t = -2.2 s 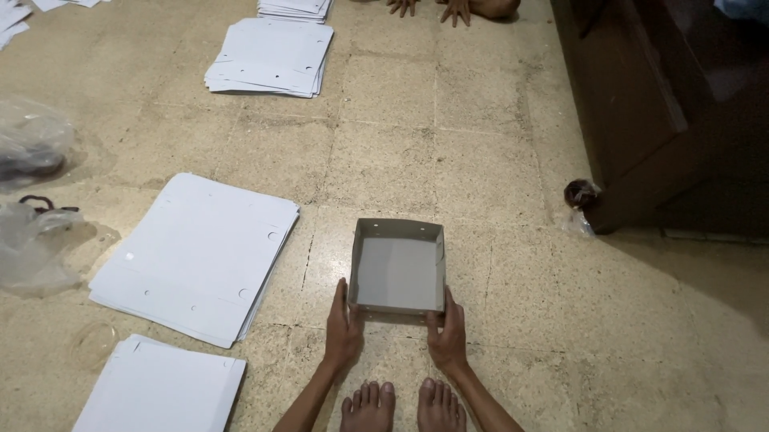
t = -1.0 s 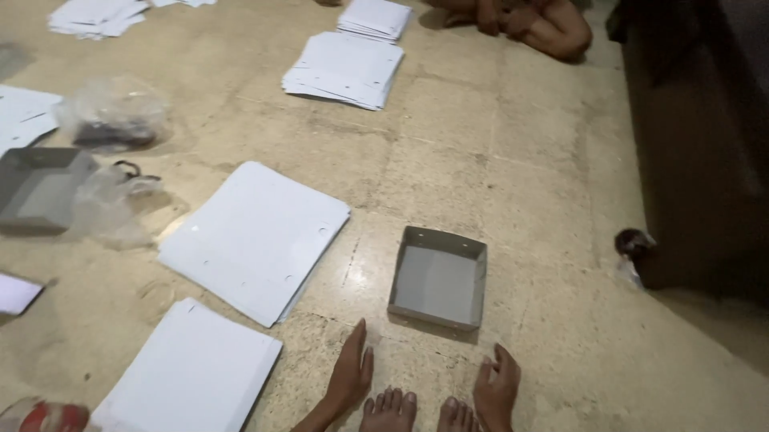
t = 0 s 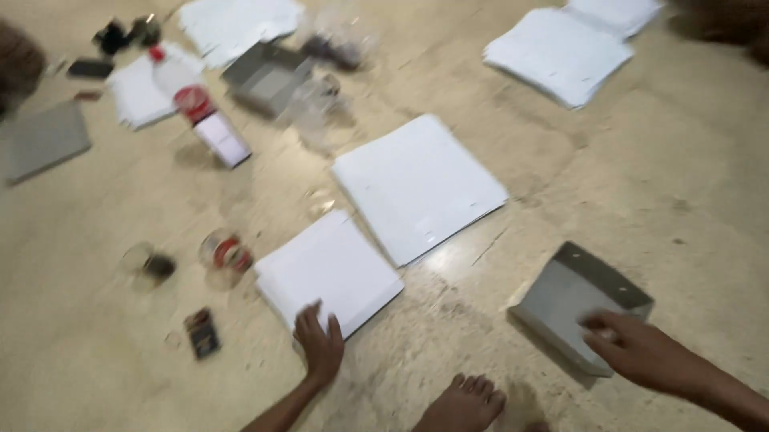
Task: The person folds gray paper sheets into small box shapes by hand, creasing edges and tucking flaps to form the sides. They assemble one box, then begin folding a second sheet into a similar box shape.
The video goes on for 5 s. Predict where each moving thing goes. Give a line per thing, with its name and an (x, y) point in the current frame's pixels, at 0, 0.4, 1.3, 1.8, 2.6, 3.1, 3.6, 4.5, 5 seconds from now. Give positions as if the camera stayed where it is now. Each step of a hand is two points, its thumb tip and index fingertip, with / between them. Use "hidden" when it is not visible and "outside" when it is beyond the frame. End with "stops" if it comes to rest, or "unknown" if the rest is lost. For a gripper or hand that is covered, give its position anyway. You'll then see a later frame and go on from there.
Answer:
gray folded paper box: (577, 306) (577, 306) (577, 306) (577, 306) (577, 306) (577, 306) (582, 309) (538, 258) (535, 256)
gray paper sheet with white back: (329, 276) (329, 276) (328, 278) (322, 272) (541, 235) (655, 393) outside (604, 392) (602, 390)
left hand: (332, 318)/(321, 304) (306, 318)/(279, 316) (313, 317)/(297, 316) (327, 314)/(297, 306) (474, 292)/(495, 262) (598, 344)/(596, 324) (550, 348)/(553, 334) (503, 285)/(512, 275) (589, 336)/(607, 329)
right hand: (580, 334)/(579, 330) (394, 290)/(401, 275) (360, 281)/(385, 260) (365, 254)/(370, 254) (670, 236)/(641, 232) outside outside outside/(672, 423) (672, 427)/outside

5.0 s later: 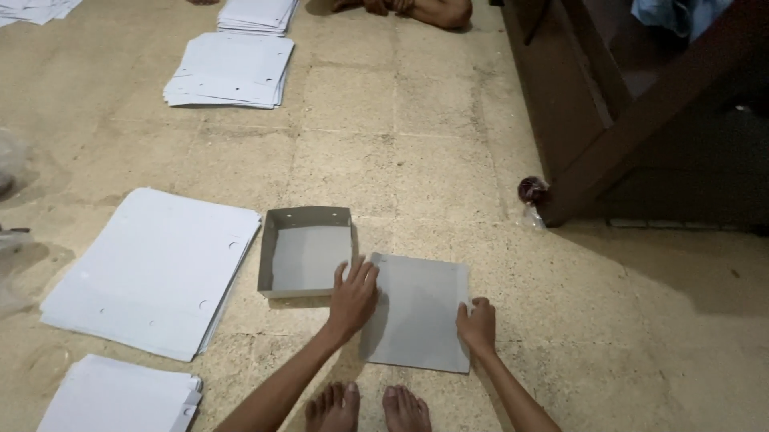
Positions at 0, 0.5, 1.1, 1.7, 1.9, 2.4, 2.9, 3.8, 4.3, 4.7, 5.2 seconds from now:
gray paper sheet with white back: (416, 313) (416, 313) (416, 322) (418, 328) (413, 326) (405, 329) (422, 324) (401, 284) (397, 285) (393, 285) (390, 282)
left hand: (371, 287)/(377, 272) (376, 260)/(376, 259) (382, 266)/(384, 263) (384, 269)/(385, 268) (382, 268)/(384, 267) (384, 256)/(391, 262) (411, 248)/(413, 247) (434, 344)/(433, 339) (437, 344)/(433, 337) (434, 340)/(430, 340) (432, 333)/(431, 327)
right hand: (464, 301)/(475, 300) (461, 274)/(469, 265) (467, 281)/(467, 277) (467, 279)/(463, 281) (463, 284)/(460, 285) (447, 294)/(448, 292) (469, 298)/(468, 296) (437, 327)/(443, 325) (437, 326)/(441, 333) (439, 323)/(435, 337) (434, 321)/(428, 331)

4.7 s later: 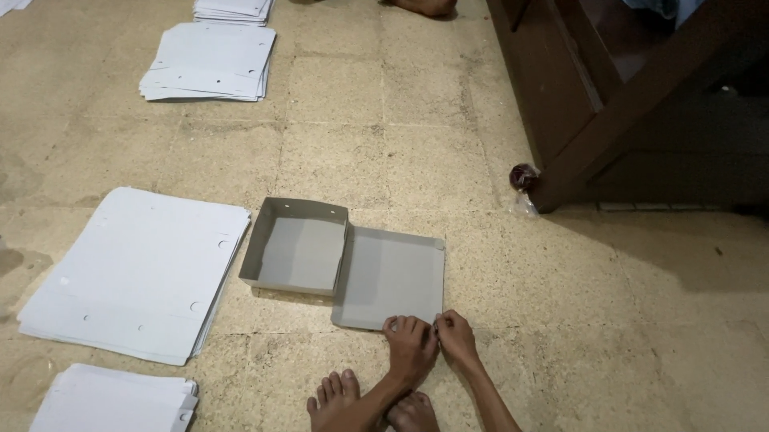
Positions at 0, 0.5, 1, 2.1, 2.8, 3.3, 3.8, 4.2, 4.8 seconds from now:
gray paper sheet with white back: (390, 278) (388, 275) (388, 271) (384, 268) (386, 262) stops
left hand: (435, 331)/(430, 331) (433, 325)/(431, 318) (430, 315)/(435, 312) (427, 315)/(431, 312) (423, 305)/(427, 304) (420, 301)/(424, 299) (420, 300)/(421, 300) (420, 305)/(424, 303) (428, 314)/(430, 306)
right hand: (439, 314)/(434, 328) (434, 312)/(428, 323) (435, 311)/(427, 313) (429, 311)/(422, 312) (431, 303)/(426, 302) (431, 301)/(425, 301) (427, 299)/(422, 299) (425, 302)/(419, 304) (431, 307)/(424, 305)

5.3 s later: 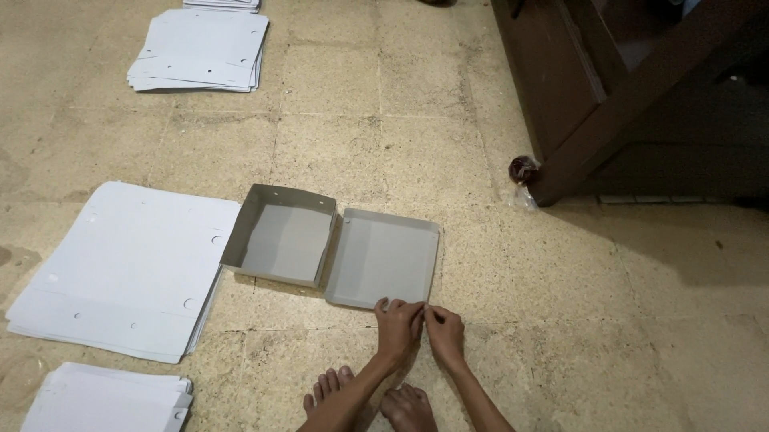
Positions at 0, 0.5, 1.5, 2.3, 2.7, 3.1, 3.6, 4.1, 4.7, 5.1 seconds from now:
gray paper sheet with white back: (384, 259) (383, 259) (400, 271) (399, 281) (400, 283) (402, 297) (401, 300) (401, 299) (398, 302) (397, 304)
left hand: (422, 310)/(428, 309) (420, 310)/(425, 310) (390, 302)/(382, 287) (350, 310)/(344, 320) (353, 314)/(346, 325) (353, 293)/(349, 313) (443, 275)/(453, 252) (453, 261)/(453, 254) (439, 260)/(439, 260) (436, 259)/(436, 259)
right hand: (427, 306)/(416, 315) (425, 304)/(420, 319) (436, 317)/(445, 329) (440, 322)/(447, 335) (444, 328)/(453, 337) (446, 341)/(455, 350) (446, 344)/(457, 355) (444, 344)/(454, 354) (443, 342)/(451, 357) (447, 295)/(449, 301)

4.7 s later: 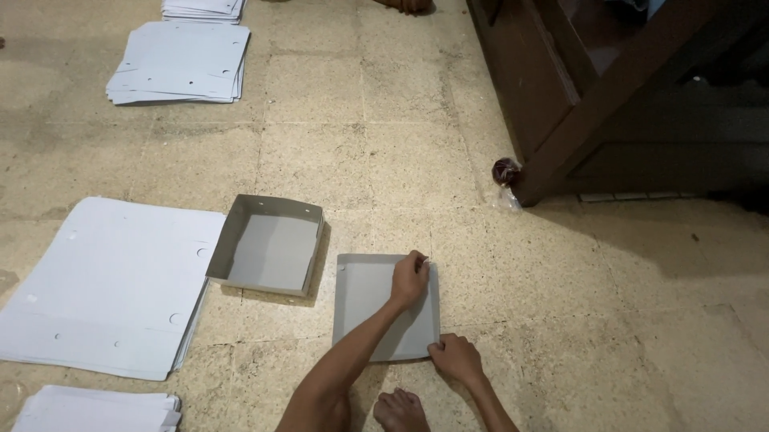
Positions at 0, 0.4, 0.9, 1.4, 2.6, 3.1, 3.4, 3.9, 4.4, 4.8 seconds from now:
gray paper sheet with white back: (387, 307) (385, 309) (385, 316) (383, 316) (377, 315) stops
left hand: (426, 263)/(426, 264) (423, 263)/(423, 263) (423, 269)/(422, 269) (423, 275)/(424, 273) (421, 277)/(422, 276) (421, 279)/(422, 277) stops
right hand: (432, 345)/(441, 359) (434, 298)/(437, 304) (431, 273)/(427, 275) (430, 271)/(426, 272) (424, 271)/(421, 273) (425, 274)/(421, 273) stops

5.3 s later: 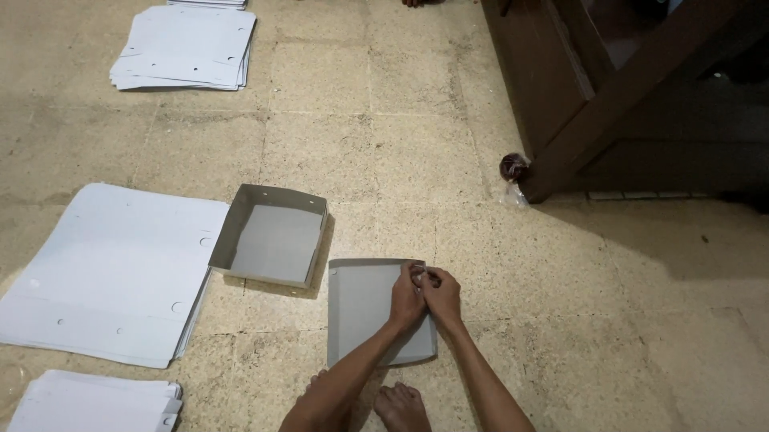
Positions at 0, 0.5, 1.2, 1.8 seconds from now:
gray paper sheet with white back: (381, 312) (381, 312) (395, 276) (392, 278)
left hand: (429, 277)/(421, 265) (431, 284)/(419, 265) (423, 297)/(419, 297) (407, 299)/(396, 306)
right hand: (423, 274)/(422, 269) (424, 271)/(427, 276) (431, 323)/(434, 330) (448, 288)/(450, 292)

